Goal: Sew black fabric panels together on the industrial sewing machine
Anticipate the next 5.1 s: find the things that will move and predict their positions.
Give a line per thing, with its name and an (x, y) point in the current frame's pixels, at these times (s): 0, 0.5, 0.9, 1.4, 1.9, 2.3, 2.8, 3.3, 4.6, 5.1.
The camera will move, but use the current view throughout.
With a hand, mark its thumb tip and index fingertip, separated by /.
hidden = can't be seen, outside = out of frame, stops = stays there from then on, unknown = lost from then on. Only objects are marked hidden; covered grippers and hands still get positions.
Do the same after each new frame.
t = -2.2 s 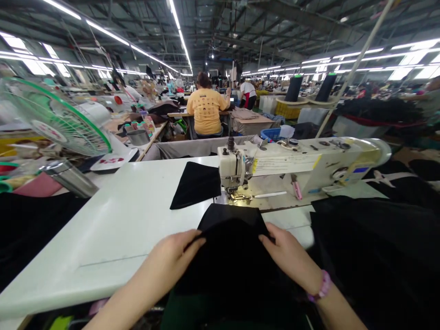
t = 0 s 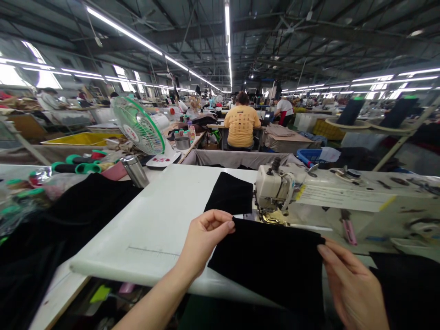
black fabric panel: (269, 261) (265, 261) (261, 254) (261, 254) (238, 257) (235, 270) (236, 255) (239, 242) (237, 196) (237, 196)
black fabric panel: hidden hidden hidden hidden hidden hidden hidden hidden (429, 317) outside
left hand: (236, 224)/(231, 224) (234, 218)/(227, 219) (234, 216)/(219, 218) (237, 219)/(218, 223) (244, 191)/(245, 194) (255, 218)/(254, 219) (258, 212)/(257, 208) (268, 273)/(274, 280) (280, 249)/(285, 231) (309, 278)/(298, 266)
right hand: (319, 247)/(322, 242) (315, 243)/(316, 238) (315, 237)/(313, 236) (314, 234)/(316, 237) (289, 310)/(294, 294) (282, 304)/(273, 302) (283, 291)/(273, 293) (283, 291)/(270, 283) (421, 278)/(415, 274) (300, 237)/(296, 237)

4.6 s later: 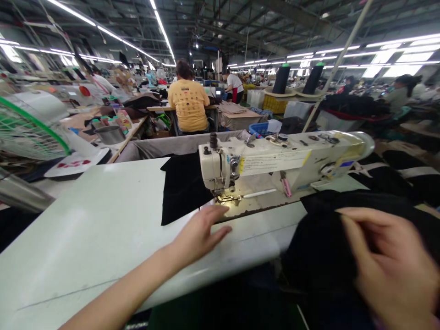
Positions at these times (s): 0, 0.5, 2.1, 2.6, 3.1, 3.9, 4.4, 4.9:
black fabric panel: (327, 247) (271, 312) (221, 293) (211, 293) (204, 294) (196, 272) (198, 271) (197, 275)
left hand: (228, 231)/(232, 212) (240, 262)/(237, 247) (193, 279)/(209, 261) unknown
right hand: (321, 220)/(319, 216) (231, 221)/(231, 220) (257, 270)/(232, 239) unknown

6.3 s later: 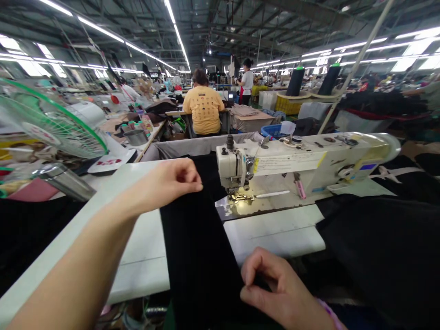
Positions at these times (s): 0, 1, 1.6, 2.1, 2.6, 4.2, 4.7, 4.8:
black fabric panel: (199, 257) (207, 241) (204, 213) (199, 190) (200, 185) (199, 181) stops
black fabric panel: hidden hidden hidden (369, 227) (380, 243) (274, 202) (243, 174) (251, 282)
left hand: (203, 193)/(188, 189) (225, 195)/(225, 192) (237, 244)/(242, 246) (228, 211)/(234, 214) (228, 206)/(234, 204) (227, 193)/(221, 177) unknown
right hand: (243, 285)/(245, 282) (251, 259)/(241, 261) (246, 245)/(233, 240) (331, 237)/(334, 233) (393, 227)/(390, 229) (303, 197)/(285, 188) (357, 189)/(344, 174) (372, 283)/(346, 256)

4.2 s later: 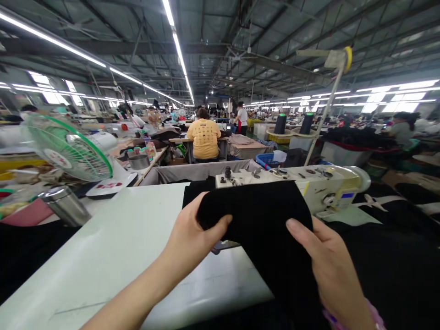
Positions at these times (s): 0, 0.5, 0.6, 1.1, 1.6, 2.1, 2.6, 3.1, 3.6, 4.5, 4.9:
black fabric panel: (265, 225) (240, 200) (246, 294) (226, 295) (219, 262) (224, 260) (223, 282) (214, 266) (232, 254) (228, 254) (227, 252)
right hand: (286, 220)/(274, 213) (313, 213)/(308, 202) (331, 285)/(316, 267) (257, 267)/(263, 283) (240, 238)/(241, 237) (269, 240)/(265, 245) (248, 250)/(249, 255) (238, 237)/(239, 243) (270, 234)/(272, 231) (272, 232)/(275, 227) (271, 229)/(271, 227)

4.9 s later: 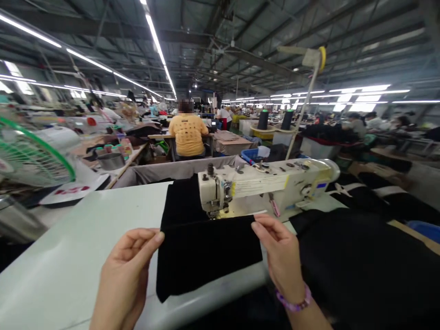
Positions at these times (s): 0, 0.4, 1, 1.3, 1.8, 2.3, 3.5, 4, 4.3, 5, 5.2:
black fabric panel: (208, 254) (209, 252) (175, 265) (181, 301) (187, 284) (187, 272) (183, 216) (182, 210) stops
black fabric panel: hidden hidden hidden hidden hidden hidden (335, 239) (333, 252) (314, 263) (251, 240) (255, 251)
left hand: (168, 237)/(152, 237) (171, 239)/(150, 244) (148, 201)/(124, 207) (199, 231)/(199, 230) (208, 225)/(205, 224) (209, 221)/(206, 218) (211, 240)/(216, 242) (211, 228)/(212, 233) (249, 272)/(256, 231) (225, 238)/(207, 203) (205, 222)/(206, 213)
right hand: (254, 225)/(254, 223) (253, 223)/(255, 225) (235, 318)/(235, 294) (229, 310)/(229, 319) (235, 298)/(225, 304) (232, 287)/(223, 293) (305, 253)/(306, 249) (350, 230)/(354, 233) (300, 238)/(310, 242) (266, 240)/(264, 233) (272, 214)/(271, 208)

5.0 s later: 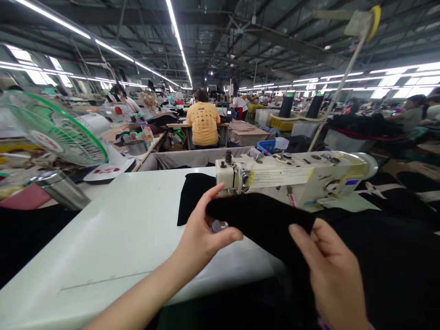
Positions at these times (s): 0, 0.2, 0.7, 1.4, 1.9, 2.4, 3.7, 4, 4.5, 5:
black fabric panel: (272, 229) (275, 240) (251, 252) (230, 263) (232, 260) (230, 260) (230, 260) (209, 253) (204, 272) (203, 255)
left hand: (244, 224)/(225, 188) (223, 207)/(224, 198) unknown
right hand: (288, 231)/(285, 224) (296, 206)/(294, 199) unknown

